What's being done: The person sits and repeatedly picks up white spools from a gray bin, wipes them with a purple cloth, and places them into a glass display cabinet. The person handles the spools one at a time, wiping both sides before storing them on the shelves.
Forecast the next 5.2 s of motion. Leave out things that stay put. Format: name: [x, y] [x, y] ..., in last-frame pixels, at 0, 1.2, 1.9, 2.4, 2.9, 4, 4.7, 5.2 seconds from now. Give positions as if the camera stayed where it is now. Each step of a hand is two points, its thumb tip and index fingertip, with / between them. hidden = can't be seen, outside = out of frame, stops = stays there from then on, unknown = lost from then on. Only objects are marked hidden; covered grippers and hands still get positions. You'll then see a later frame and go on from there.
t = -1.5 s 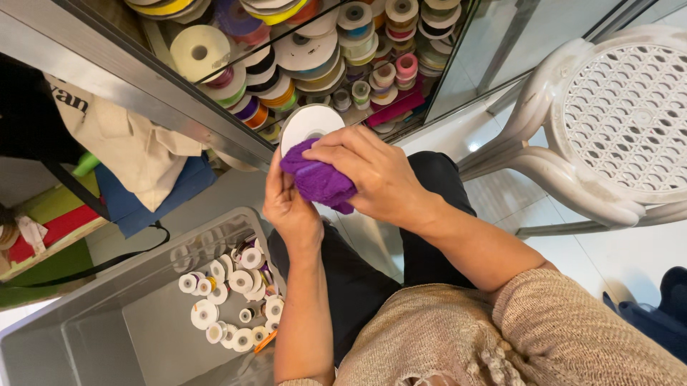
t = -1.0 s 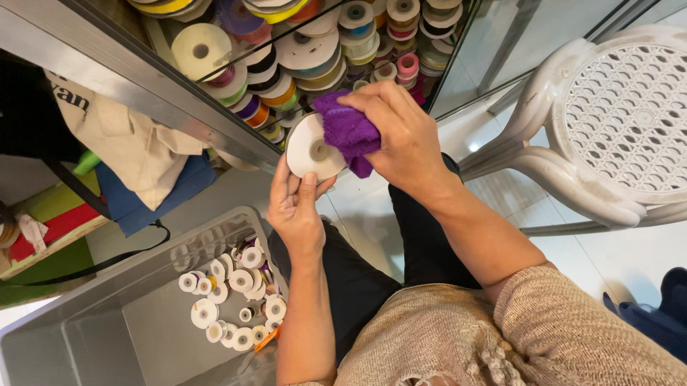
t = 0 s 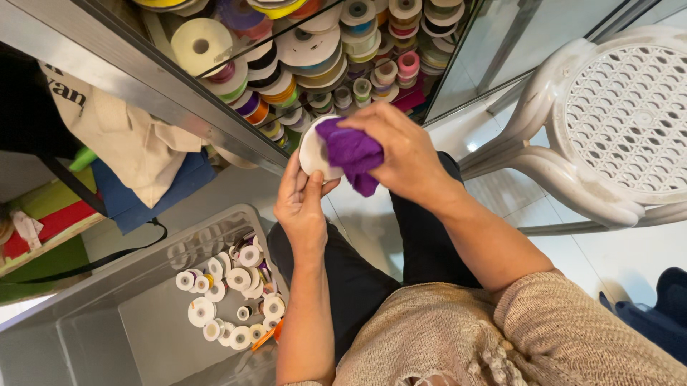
purple cloth: [352, 152] [346, 137] [349, 164] [328, 164] [384, 121] outside [271, 140] [211, 265]
white ribbon spool: [320, 148] [318, 150] [324, 140] [339, 123] [340, 123] outside hidden hidden
left hand: [316, 174]/[297, 150] [311, 172]/[292, 149] [316, 169]/[297, 145] [323, 170]/[317, 153] [327, 150]/[308, 126] outside [241, 180]/[232, 160] [219, 302]/[216, 295]
right hand: [339, 154]/[342, 128] [337, 142]/[337, 113] [341, 171]/[336, 141] [326, 170]/[324, 141] [367, 129]/[372, 90] outside [266, 162]/[263, 117] [206, 276]/[196, 255]

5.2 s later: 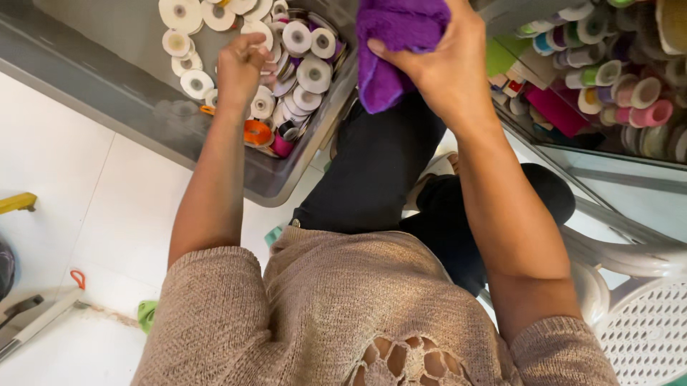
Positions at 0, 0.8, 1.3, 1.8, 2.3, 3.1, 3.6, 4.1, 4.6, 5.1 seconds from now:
purple cloth: [395, 43] [347, 16] outside [338, 3] [339, 3] [340, 1] [344, 4] outside [571, 51] outside
white ribbon spool: [257, 35] [257, 35] [257, 35] [257, 35] [257, 35] [257, 35] [276, 31] outside outside outside
left hand: [262, 47]/[266, 36] [253, 93]/[249, 89] [255, 51]/[246, 50] [266, 39]/[252, 34] [259, 77]/[246, 69] [265, 57]/[254, 53] [269, 45]/[258, 44] [242, 22]/[233, 15] [421, 17]/outside [601, 123]/[643, 64]
right hand: [370, 43]/[402, 8] [329, 8]/outside [324, 16]/outside [326, 19]/outside [320, 18]/outside [323, 15]/outside [334, 17]/outside [350, 5]/outside [529, 53]/[614, 8] [674, 138]/outside

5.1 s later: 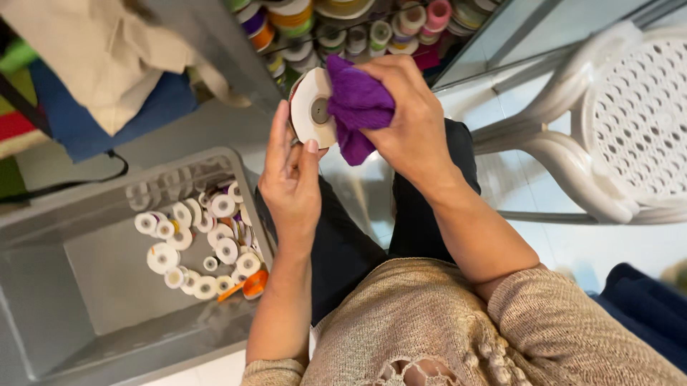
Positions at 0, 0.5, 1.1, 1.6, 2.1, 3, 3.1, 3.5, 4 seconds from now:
purple cloth: [357, 105] [372, 125] [379, 98] [373, 132] [383, 100] [390, 101] [387, 99] [365, 122] [372, 137]
white ribbon spool: [317, 109] [391, 68] [392, 106] [380, 83] [397, 105] [394, 95] [395, 97] [396, 69] [371, 88]
left hand: [312, 143]/[281, 108] [330, 122]/[307, 81] [345, 141]/[328, 106] [326, 131]/[298, 95] [347, 143]/[327, 106] [333, 140]/[311, 102] [336, 141]/[316, 103] [337, 143]/[317, 106] [319, 135]/[291, 99]
right hand: [348, 110]/[357, 67] [359, 129]/[366, 90] [366, 109]/[381, 65] [366, 139]/[362, 102] [367, 108]/[381, 69] [376, 110]/[388, 70] [373, 108]/[388, 66] [356, 126]/[358, 90] [365, 142]/[355, 107]

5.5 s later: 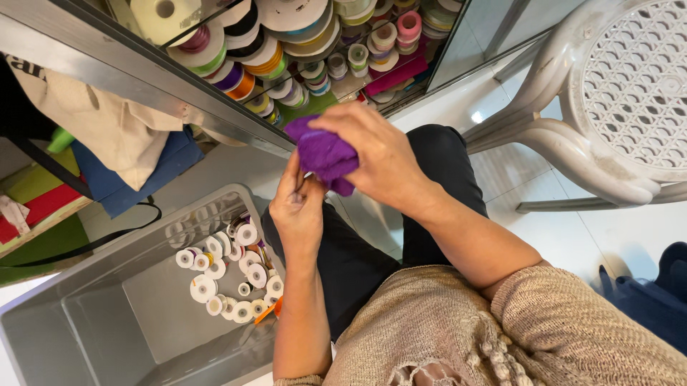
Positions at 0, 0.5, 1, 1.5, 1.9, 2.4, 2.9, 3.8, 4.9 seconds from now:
purple cloth: [324, 153] [340, 165] [346, 127] [334, 157] [378, 86] outside outside outside outside
white ribbon spool: hidden [297, 142] [322, 147] [325, 111] [336, 96] outside outside outside outside
left hand: [320, 177]/[298, 151] [293, 172]/[261, 146] [318, 170]/[293, 142] [315, 148]/[290, 117] [329, 125]/[294, 83] outside outside outside outside
right hand: [320, 159]/[312, 129] [337, 170]/[320, 143] [340, 135]/[341, 101] [321, 166]/[319, 132] [354, 95]/[365, 48] outside outside outside outside

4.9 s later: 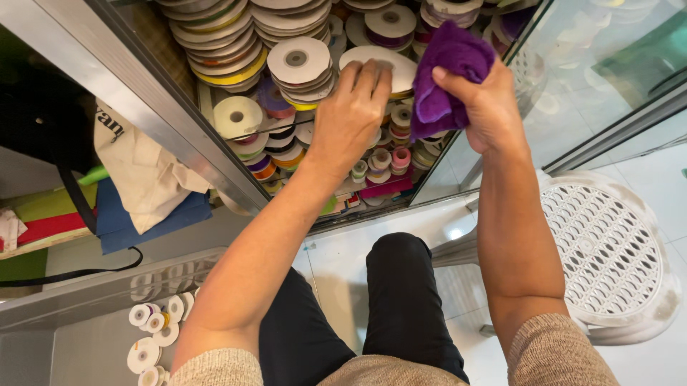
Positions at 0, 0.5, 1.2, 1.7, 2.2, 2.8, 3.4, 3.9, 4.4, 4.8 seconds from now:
purple cloth: [448, 77] [409, 28] outside [358, 14] [398, 44] [299, 209] [166, 317] [165, 326] [160, 324] [179, 323]
large white ribbon spool: [378, 66] outside hidden hidden hidden hidden hidden hidden hidden hidden
left hand: [362, 87]/[382, 68] [332, 13]/outside outside outside [267, 67]/[274, 10] [193, 255]/[192, 239] [173, 362]/[170, 354] [209, 366]/[198, 359] [220, 359]/[199, 346] [218, 354]/[203, 354]
right hand: [430, 76]/[453, 48] [401, 7]/outside outside outside [392, 25]/[406, 4] [293, 227]/[300, 192] [161, 328]/[153, 308] [169, 333]/[151, 316] [176, 330]/[151, 311] [186, 325]/[172, 309]

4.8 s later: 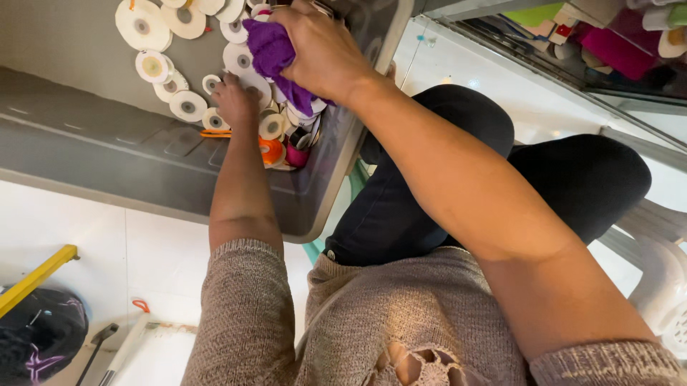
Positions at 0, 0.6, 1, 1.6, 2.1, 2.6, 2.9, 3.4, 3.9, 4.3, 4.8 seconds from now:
purple cloth: [275, 59] [281, 69] [301, 53] outside outside outside outside outside outside outside outside
white ribbon spool: [255, 92] [263, 100] [254, 46] [679, 80] [659, 67] [641, 55] [648, 72] [618, 89] [684, 63] outside [640, 83]
left hand: [254, 93]/[233, 79] [266, 105]/[254, 102] [267, 65]/[258, 55] [665, 120]/outside [650, 109]/outside [617, 115]/[659, 40] [624, 123]/[682, 43] [616, 129]/[676, 70] [626, 119]/outside [667, 130]/outside [644, 131]/outside
right hand: [284, 70]/[270, 24] [294, 82]/[281, 41] [323, 67]/[307, 18] [672, 166]/outside outside outside outside outside outside outside outside

